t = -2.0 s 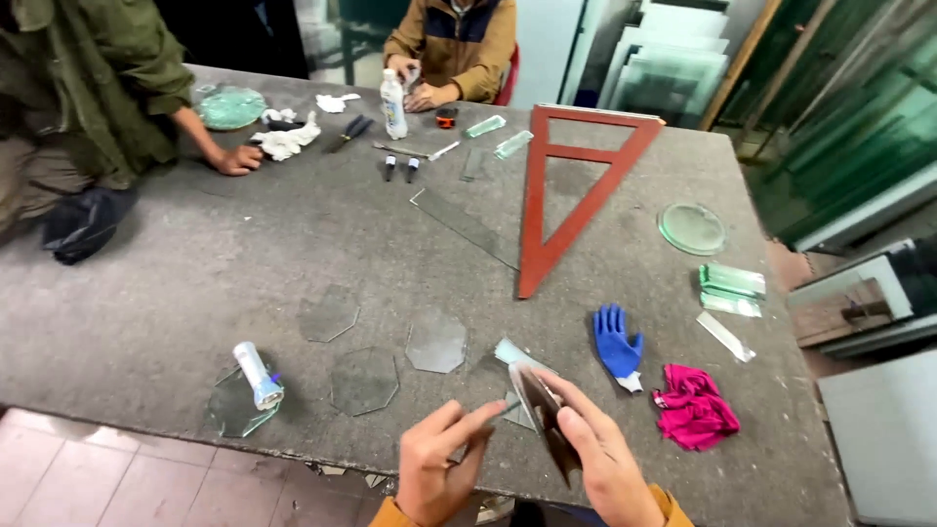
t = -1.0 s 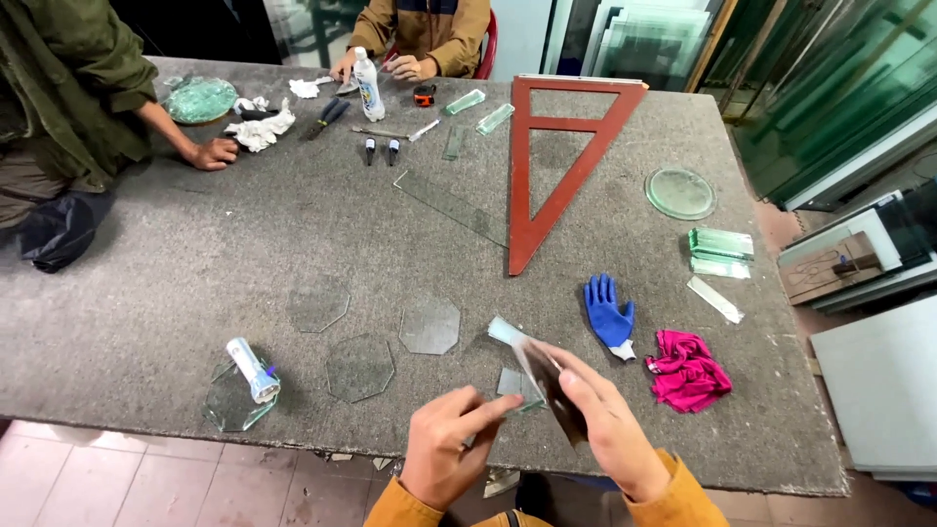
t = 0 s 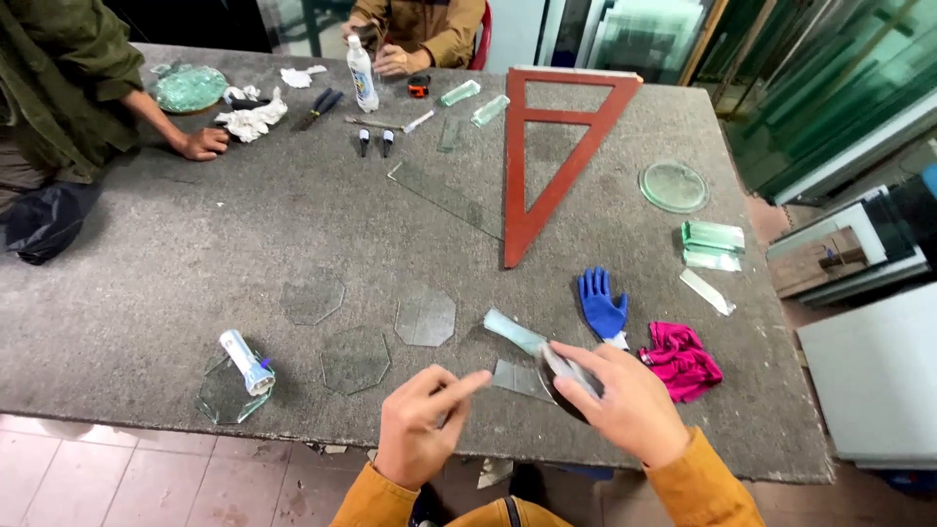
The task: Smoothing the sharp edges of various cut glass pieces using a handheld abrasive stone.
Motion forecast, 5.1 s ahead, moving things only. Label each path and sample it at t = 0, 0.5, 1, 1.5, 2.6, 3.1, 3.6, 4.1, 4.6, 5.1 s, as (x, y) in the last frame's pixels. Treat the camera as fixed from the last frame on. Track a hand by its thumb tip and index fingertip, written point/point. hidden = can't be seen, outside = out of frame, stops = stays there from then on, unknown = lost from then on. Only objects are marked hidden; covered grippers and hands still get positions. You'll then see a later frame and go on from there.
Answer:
half-round abrasive stone: (565, 382) (561, 406) (521, 420) (506, 377) (487, 413) (446, 378) (416, 352) (392, 378) (400, 365) (398, 299)
clear rectangular glass strip: (457, 401) (453, 395) (462, 389) (474, 414) (375, 369) (300, 397) (283, 418) (335, 371) (356, 343) (400, 349)
left hand: (467, 394)/(485, 373) (430, 373)/(446, 341) (461, 380)/(452, 356) (482, 389)/(473, 364) (361, 360)/(347, 347) (299, 396)/(304, 403) (284, 414)/(285, 420) (323, 364)/(311, 352) (358, 341)/(348, 328) (394, 342)/(386, 325)
right hand: (558, 383)/(551, 349) (559, 401)/(547, 371) (527, 429)/(518, 383) (508, 393)/(503, 349) (497, 414)/(485, 375) unknown

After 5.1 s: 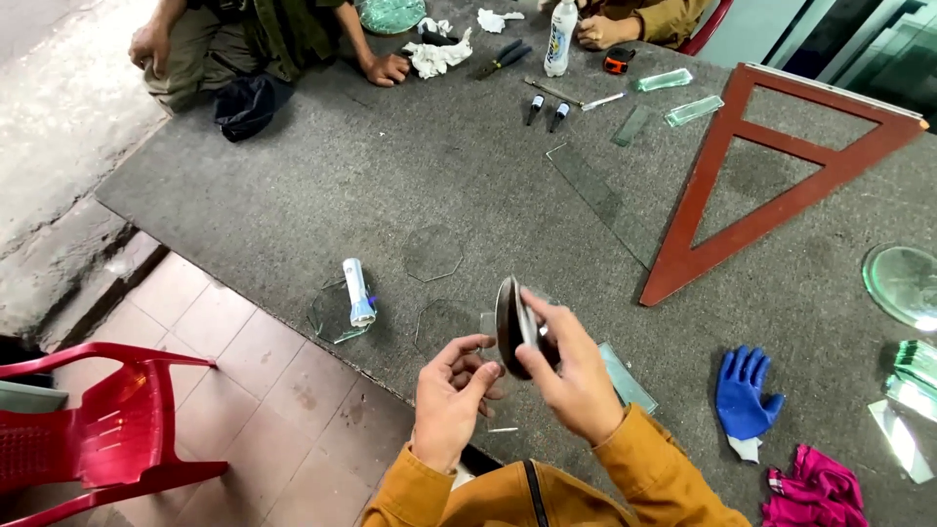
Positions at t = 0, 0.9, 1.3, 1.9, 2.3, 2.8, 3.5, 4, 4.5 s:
half-round abrasive stone: (517, 326) (521, 388) (514, 385) (529, 343) (540, 352) (548, 362) (553, 374) (545, 395) (544, 372)
clear rectangular glass strip: (498, 372) (488, 352) (480, 351) (506, 377) (515, 388) (522, 374) (525, 361) (465, 318) (472, 327)
left hand: (495, 363)/(492, 341) (488, 348)/(486, 328) (480, 346)/(476, 327) (500, 365)/(499, 345) (515, 378)/(516, 359) (524, 370)/(520, 355) (526, 355)/(519, 342) (464, 316)/(456, 310) (469, 322)/(451, 324)
right hand: (519, 355)/(520, 301) (524, 412)/(520, 356) (520, 409)/(512, 352) (536, 360)/(531, 311) (569, 332)/(540, 304) (583, 340)/(541, 322) (580, 346)/(539, 325) (562, 385)/(533, 358) (555, 379)/(545, 333)

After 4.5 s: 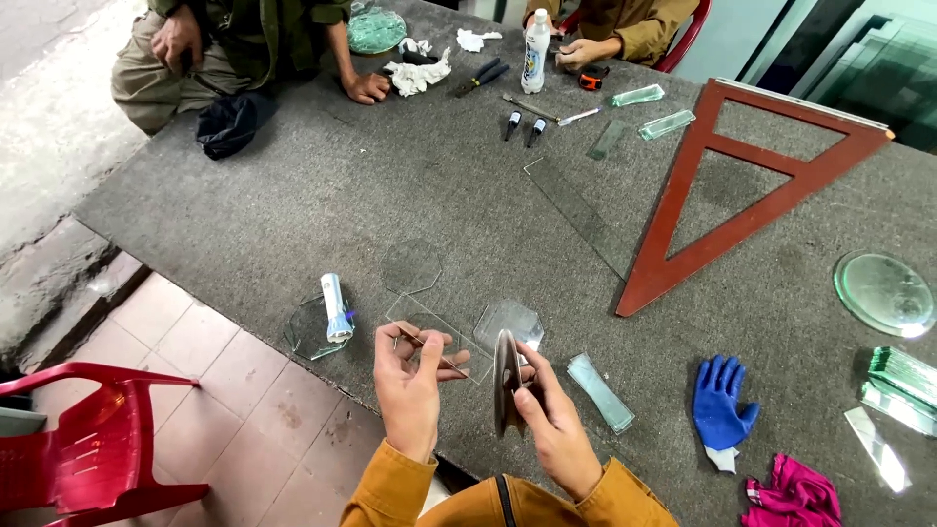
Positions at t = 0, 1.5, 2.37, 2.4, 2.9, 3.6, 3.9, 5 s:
half-round abrasive stone: (508, 384) (490, 379) (525, 415) (541, 418) (691, 526) outside outside hidden
clear rectangular glass strip: (438, 338) (444, 332) (446, 326) (449, 322) (588, 373) (652, 382) (651, 381) hidden
clear rectangular glass strip: (877, 448) (877, 448) (877, 448) (877, 448) (877, 448) (877, 448) (868, 440) (592, 360)
left hand: (434, 333)/(417, 336) (463, 350)/(453, 339) (438, 343)/(426, 332) (436, 341)/(426, 331) (545, 398)/(553, 376) (586, 403)/(610, 394) (583, 410)/(611, 396) (602, 367)/(607, 361)
right hand: (519, 390)/(512, 344) (495, 391)/(488, 337) (540, 403)/(518, 387) (551, 410)/(534, 389) (683, 515)/(715, 506) (822, 488)/(837, 477) (863, 461)/(911, 449) unknown

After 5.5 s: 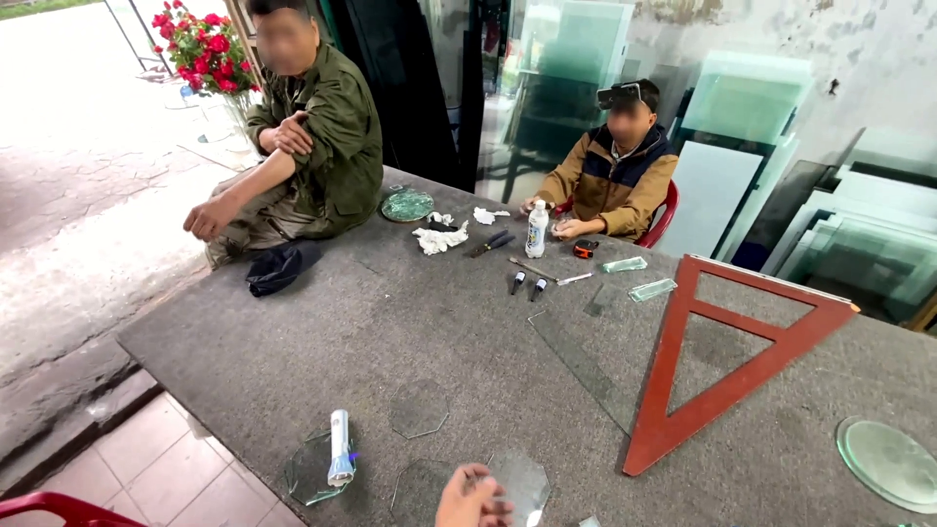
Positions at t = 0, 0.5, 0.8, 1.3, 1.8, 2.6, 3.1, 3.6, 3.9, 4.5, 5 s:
clear rectangular glass strip: (480, 483) (512, 456) (535, 499) outside outside outside outside outside outside (577, 524) (567, 521)
left hand: (493, 483)/(489, 475) (510, 453)/(511, 440) (546, 483)/(548, 466) (568, 508)/(575, 491) outside/(601, 514) outside outside outside/(595, 518) (580, 526)/(591, 513) (572, 522)/(579, 507) (565, 517)/(571, 503)

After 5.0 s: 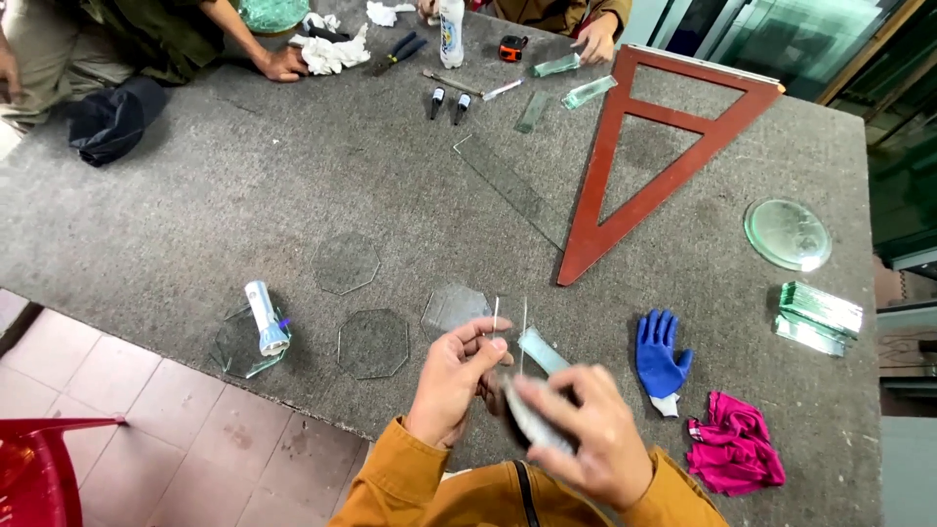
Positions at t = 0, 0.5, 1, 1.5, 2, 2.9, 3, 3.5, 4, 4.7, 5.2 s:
half-round abrasive stone: (534, 417) (550, 363) (583, 346) (581, 362) (586, 369) (585, 358) (568, 376) (573, 345) (547, 382) (551, 380) (566, 380)
clear rectangular glass strip: (508, 346) (517, 386) (525, 381) (529, 378) (534, 380) (552, 376) (541, 368) (540, 373) (530, 331) (533, 335) (471, 300)
left hand: (505, 342)/(511, 328) (523, 363)/(530, 343) (527, 368)/(535, 352) (528, 371)/(534, 350) (533, 379)/(540, 367) (546, 378)/(543, 368) (538, 371)/(534, 366) (533, 364)/(531, 364) (527, 341)/(523, 339) (532, 336)/(527, 333) (460, 298)/(444, 305)
right hand: (532, 450)/(517, 384) (554, 384)/(553, 323) (599, 345)/(587, 292) (604, 353)/(580, 301) (615, 372)/(577, 321) (620, 334)/(575, 303) (606, 338)/(564, 315) (604, 318)/(571, 298) (578, 336)/(546, 324) (580, 335)/(549, 323) (591, 358)/(564, 335)

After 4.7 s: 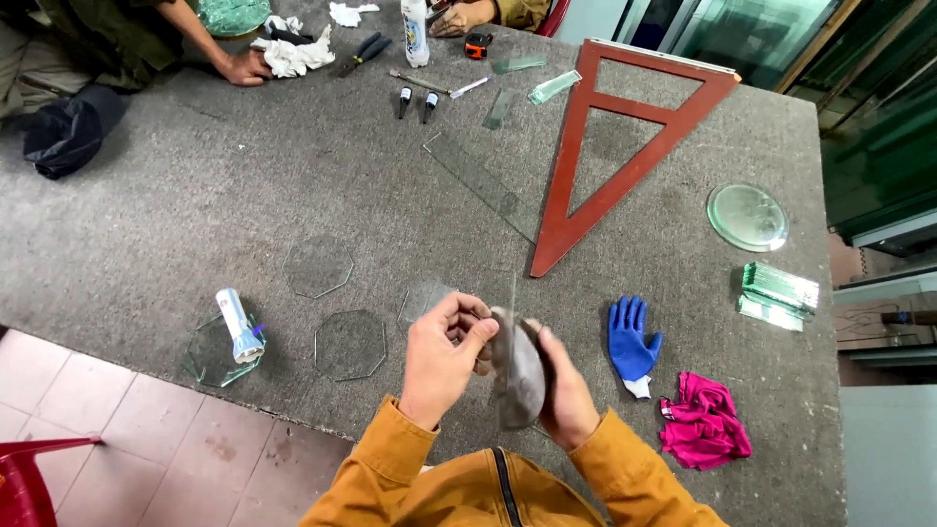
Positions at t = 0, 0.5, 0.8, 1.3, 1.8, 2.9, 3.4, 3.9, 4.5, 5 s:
half-round abrasive stone: (520, 369) (534, 368) (524, 358) (524, 347) (528, 341) (527, 348) (538, 364) (535, 364) (536, 375) (544, 388)
clear rectangular glass strip: (498, 325) (436, 295) (453, 307) (450, 308) (452, 308) (456, 310) (479, 318) (477, 319) (416, 319) (443, 323)
left hand: (497, 326)/(491, 323) (425, 293)/(410, 300) (455, 310)/(428, 294) (454, 314)/(430, 296) (454, 314)/(434, 295) (461, 318)/(441, 300) (484, 323)/(460, 305) (482, 322)/(458, 308) (416, 311)/(408, 314) (450, 335)/(434, 330)
right hand: (545, 323)/(516, 313) (557, 345)/(531, 325) (529, 377)/(532, 330) (524, 366)/(528, 318) (523, 365)/(531, 313) (532, 367)/(536, 314) (588, 340)/(559, 309) (581, 336)/(554, 310) (556, 342)/(532, 341) (564, 356)/(529, 349)

